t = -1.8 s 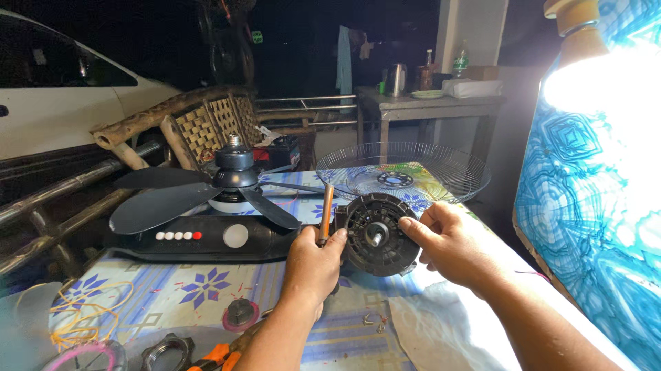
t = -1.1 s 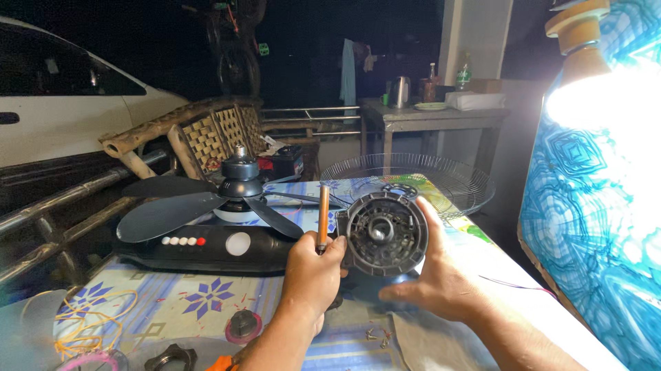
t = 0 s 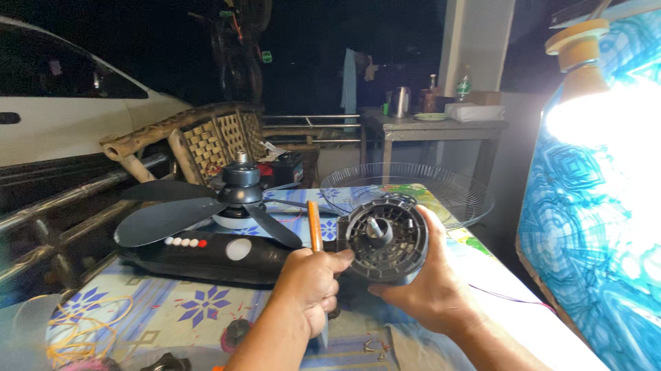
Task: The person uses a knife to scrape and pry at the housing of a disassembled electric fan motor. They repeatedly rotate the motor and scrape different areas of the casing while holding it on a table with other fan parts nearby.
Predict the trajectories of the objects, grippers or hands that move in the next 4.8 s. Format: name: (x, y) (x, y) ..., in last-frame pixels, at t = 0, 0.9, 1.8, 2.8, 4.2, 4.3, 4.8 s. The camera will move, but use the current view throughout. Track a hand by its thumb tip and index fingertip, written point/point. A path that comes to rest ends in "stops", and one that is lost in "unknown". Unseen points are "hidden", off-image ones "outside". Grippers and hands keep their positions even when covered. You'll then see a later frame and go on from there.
knife with orange wooden handle: (316, 245) (365, 237) (366, 201) (289, 220) (298, 243) (299, 244) (304, 248)
black fan motor with attached stand: (384, 241) (387, 247) (379, 264) (377, 281) stops
left hand: (350, 250)/(342, 258) (399, 281)/(351, 212) (378, 215)/(380, 226) (280, 199)/(307, 215) (294, 222)/(305, 243) (294, 220)/(307, 243) (298, 224)/(312, 244)
right hand: (374, 290)/(421, 203) (382, 294)/(414, 211) (375, 314)/(401, 221) (440, 326)/(412, 241) (379, 271)/(410, 232) (379, 268)/(411, 233) (386, 255)/(414, 251)

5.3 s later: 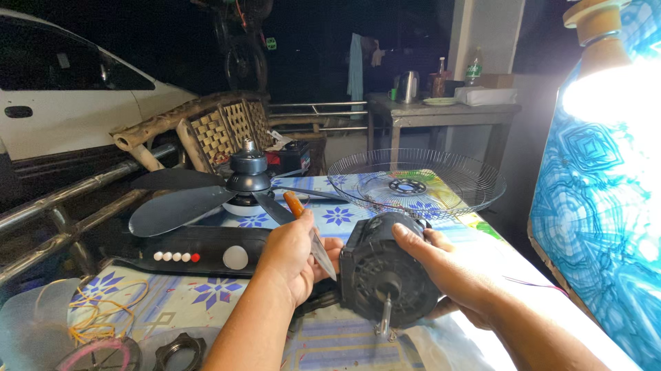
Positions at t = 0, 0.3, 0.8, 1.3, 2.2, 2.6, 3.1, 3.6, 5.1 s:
knife with orange wooden handle: (311, 233) (320, 228) (342, 234) (341, 243) (339, 195) (340, 200) (347, 207) (352, 209) (362, 201)
black fan motor with attached stand: (388, 269) (399, 249) (412, 236) (411, 238) (407, 236) stops
left hand: (305, 210)/(318, 228) (311, 204)/(327, 222) (334, 211)/(350, 227) (330, 219)/(347, 234) (347, 199)/(348, 203) (348, 202)/(347, 211) (355, 213)/(356, 219) (360, 215)/(360, 219) (370, 211)/(368, 219)
right hand: (404, 226)/(429, 237) (417, 215)/(427, 219) (426, 221)/(444, 216) (416, 269)/(445, 208) (409, 274)/(428, 204) (408, 275)/(418, 202) (415, 282)/(421, 212) (400, 277)/(420, 207) (397, 276)/(417, 208)

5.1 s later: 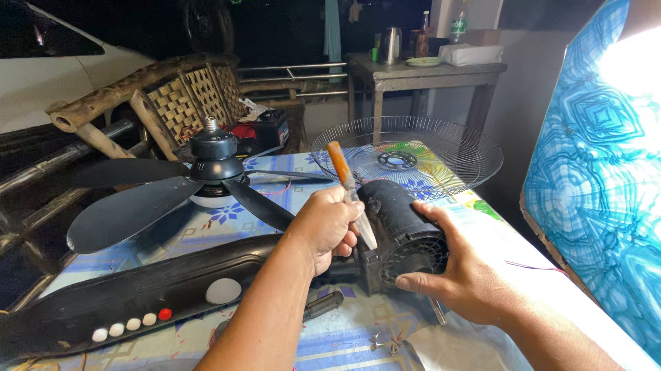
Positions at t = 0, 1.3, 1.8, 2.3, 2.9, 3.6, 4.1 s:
knife with orange wooden handle: (351, 194) (362, 169) (321, 179) (340, 175) (360, 183) (372, 185) (372, 186)
left hand: (361, 204)/(359, 214) (373, 197)/(365, 200) (334, 181)/(336, 186) (352, 182)/(357, 191) (371, 190)/(372, 201) (384, 183)/(379, 200) (383, 191)/(380, 199)
right hand: (396, 283)/(416, 200) (397, 282)/(428, 214) (401, 280)/(433, 215) (412, 275)/(427, 221) (419, 288)/(434, 234) (413, 280)/(449, 259) (422, 282)/(452, 263)

